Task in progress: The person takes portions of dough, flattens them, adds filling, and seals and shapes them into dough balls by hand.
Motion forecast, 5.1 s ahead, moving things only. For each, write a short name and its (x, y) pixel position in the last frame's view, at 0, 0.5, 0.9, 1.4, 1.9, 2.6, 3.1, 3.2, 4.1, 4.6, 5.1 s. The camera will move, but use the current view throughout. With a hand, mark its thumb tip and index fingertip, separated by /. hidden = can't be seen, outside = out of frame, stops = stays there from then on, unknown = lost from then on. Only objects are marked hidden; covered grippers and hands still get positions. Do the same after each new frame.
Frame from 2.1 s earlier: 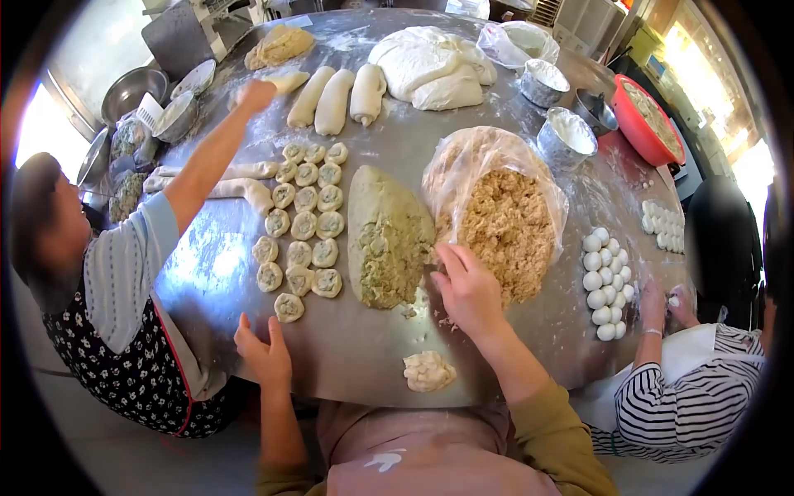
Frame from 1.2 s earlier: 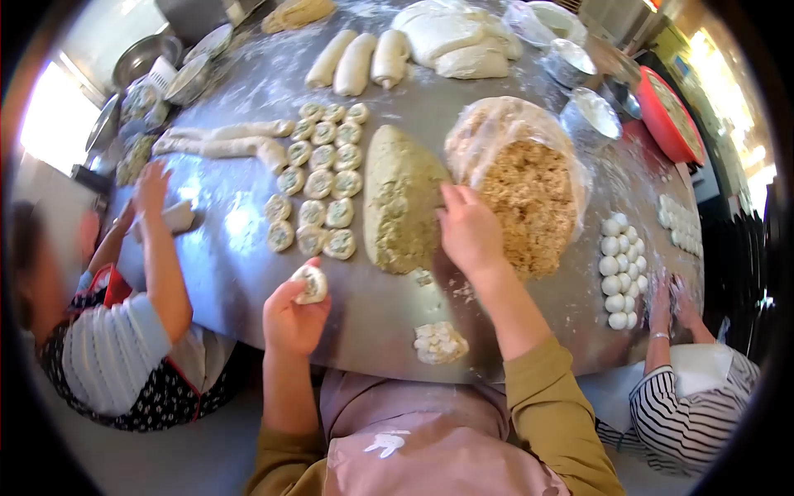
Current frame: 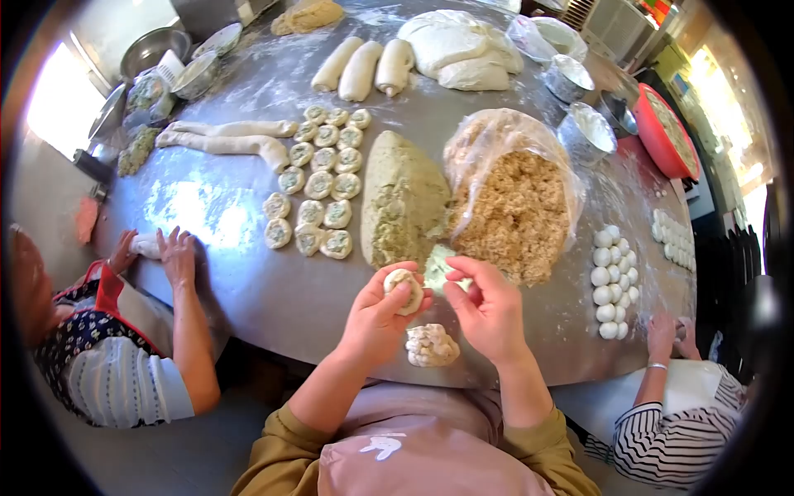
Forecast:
round stuffed dough portion: (403, 290) (425, 313) (441, 307) (451, 288) (441, 293) (459, 298) (467, 306) (476, 305) hidden hidden (386, 332)
pinch of brown filling: hidden hidden (530, 245) (469, 296) hidden hidden hidden hidden hidden hidden hidden
left hand: (407, 284)/(414, 265) (430, 304)/(436, 292) (443, 300)/(452, 288) (455, 283)/(461, 276) (439, 279)/(451, 271) (462, 292)/(478, 280) (473, 303)/(482, 283) (474, 314)/(483, 284) (474, 352)/(485, 300) (447, 347)/(444, 340) (369, 283)/(385, 313)
right hand: (445, 288)/(450, 264) (514, 247)/(524, 231) (527, 250)/(529, 247) (464, 300)/(466, 282) (471, 300)/(486, 270) (470, 295)/(463, 281) (504, 287)/(478, 257) (482, 292)/(462, 272) (490, 286)/(481, 256) (441, 336)/(448, 332) (428, 345)/(426, 327)

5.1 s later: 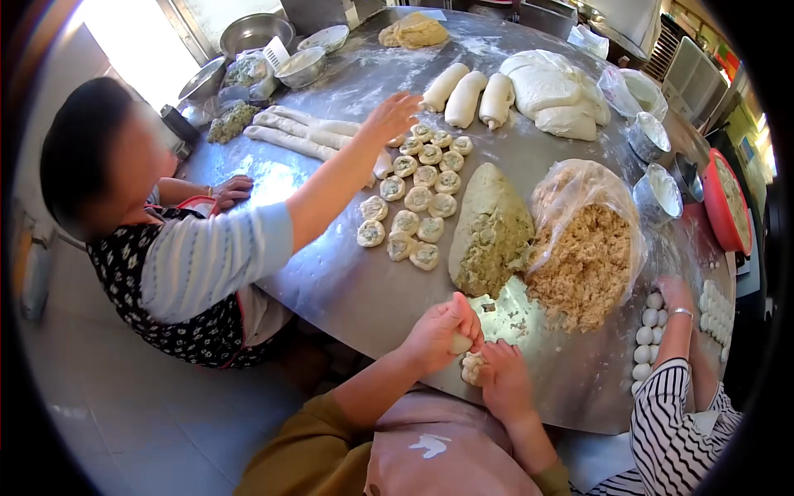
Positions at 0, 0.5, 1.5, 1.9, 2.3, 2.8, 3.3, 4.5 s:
round stuffed dough portion: (460, 341) (502, 318) (657, 366) hidden hidden hidden hidden hidden
left hand: (458, 295)/(465, 324) (447, 280)/(502, 272) (495, 315)/(511, 303) (446, 305)/(457, 307) (355, 262)/(325, 238) (351, 211)/(319, 191) (348, 219)/(330, 208) (348, 155)/(322, 152)
right hand: (487, 363)/(490, 347) (500, 325)/(501, 311) (670, 367)/(661, 358) (658, 378)/(663, 370) (676, 353)/(678, 354) (576, 340)/(575, 335) (556, 339)/(556, 338) (548, 336)/(552, 335)

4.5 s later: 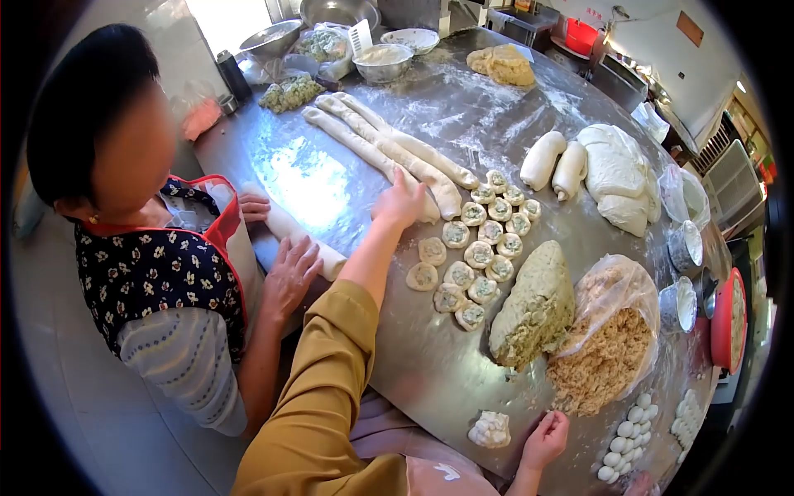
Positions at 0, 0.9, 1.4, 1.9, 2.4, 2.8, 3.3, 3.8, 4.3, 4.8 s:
round stuffed dough portion: (422, 277) (435, 320) (491, 379) (485, 391) (519, 394) (519, 398) (518, 409) (520, 412) (540, 402) (537, 404)
pinch of green filling: hidden hidden (530, 364) (522, 381) (532, 402) hidden hidden hidden hidden hidden
pinch of brown filling: hidden hidden hidden hidden hidden hidden (564, 401) (570, 407) (551, 407) (543, 405)
left hand: (423, 185)/(393, 169) (447, 316)/(449, 307) (501, 378)/(511, 369) (497, 381)/(504, 382) (528, 392)/(534, 383) (527, 397)/(533, 389) (529, 399)/(537, 394) (534, 403)/(541, 396) (544, 396)/(548, 390) (548, 397)/(557, 393)
right hand: (552, 415)/(555, 413) (549, 379)/(564, 365) (527, 367)/(537, 358) (516, 384)/(526, 377) (534, 408)/(544, 396) (538, 408)/(552, 396) (562, 404)/(568, 399) (564, 408)/(571, 404) (551, 415)/(565, 402) (547, 422)/(582, 393)

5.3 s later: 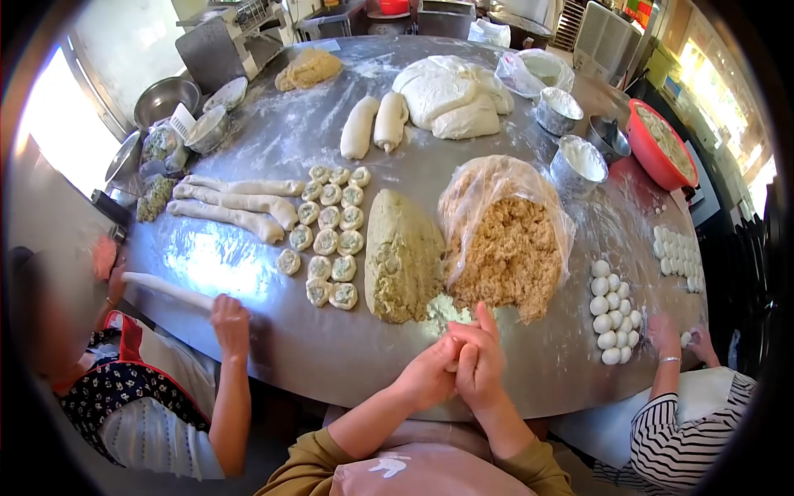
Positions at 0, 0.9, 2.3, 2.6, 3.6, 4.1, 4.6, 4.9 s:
round stuffed dough portion: (452, 361) hidden (406, 371) (379, 365) (638, 354) (632, 353) hidden hidden
left hand: (461, 345)/(475, 332) (465, 374)/(456, 303) (424, 369)/(430, 363) (353, 318)/(373, 352) (400, 347)/(421, 327) (397, 350)/(419, 342) (303, 299)/(281, 296) (323, 291)/(306, 293)
right hand: (463, 342)/(457, 331) (474, 334)/(468, 325) (476, 360)/(479, 355) (437, 380)/(440, 359) (648, 345)/(636, 351) (648, 336)/(642, 347) (530, 350)/(533, 335) (430, 337)/(437, 313)

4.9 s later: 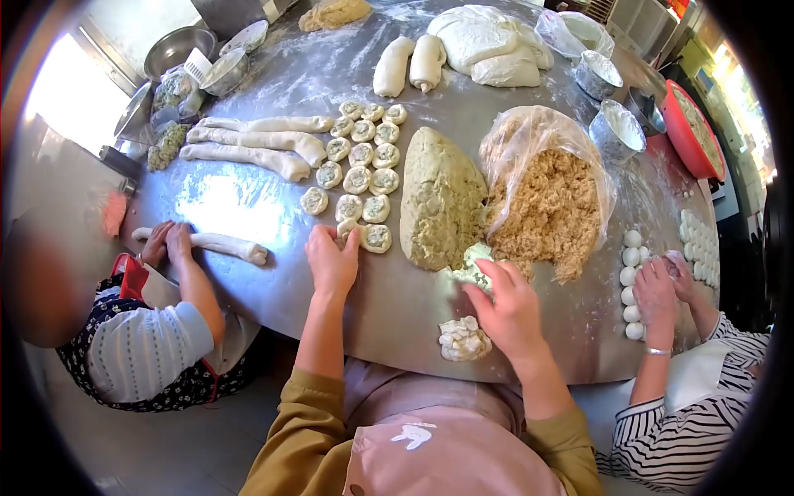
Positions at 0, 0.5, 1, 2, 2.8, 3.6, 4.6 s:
round stuffed dough portion: (349, 232) (368, 271) (460, 288) (415, 316) (493, 306) (494, 289) hidden
pinch of green filling: hidden (441, 262) (472, 291) hidden hidden hidden hidden
pinch of brown filling: hidden hidden hidden hidden (556, 264) (509, 290) hidden
left hand: (352, 233)/(333, 235) (357, 264)/(372, 253) (457, 282)/(467, 271) (418, 312)/(428, 292) (490, 294)/(502, 284) (501, 284)/(505, 270) (493, 300)/(506, 280)
right hand: (473, 288)/(484, 261) (440, 267)/(447, 252) (471, 298)/(475, 285) (465, 245)/(470, 221) (558, 269)/(553, 264) (512, 292)/(514, 278) (499, 299)/(499, 281)

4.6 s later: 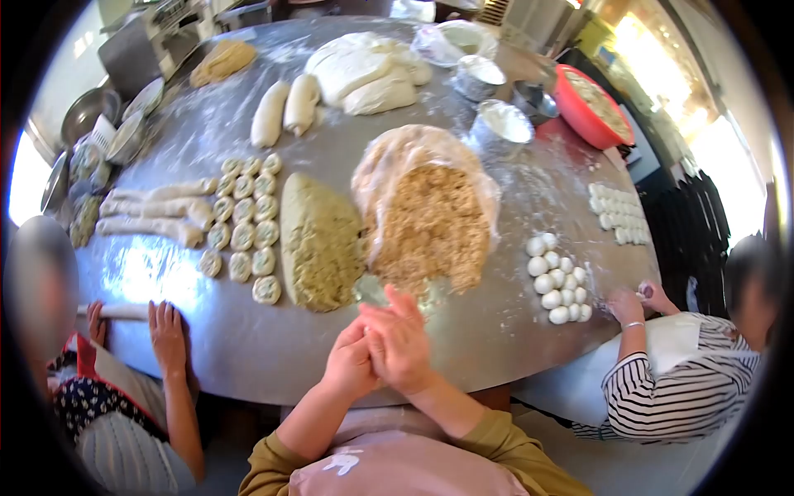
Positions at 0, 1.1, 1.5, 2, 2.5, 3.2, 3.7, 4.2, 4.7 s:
round stuffed dough portion: hidden hidden hidden (334, 349) (356, 358) (343, 356) (331, 354) (340, 364) (351, 366)
left hand: (377, 329)/(388, 306) (403, 401)/(363, 311) (389, 383)/(379, 327) (343, 357)/(338, 336) (368, 387)/(354, 385) (265, 322)/(291, 367) (297, 352)/(323, 309) (342, 353)/(359, 330) (364, 354)/(384, 343)
right hand: (373, 329)/(370, 311) (355, 345)/(363, 296) (361, 308)/(366, 274) (327, 360)/(328, 345) (352, 356)/(355, 349) (351, 367)/(351, 338) (354, 349)/(332, 339) (373, 346)/(338, 350) (383, 349)/(349, 348)

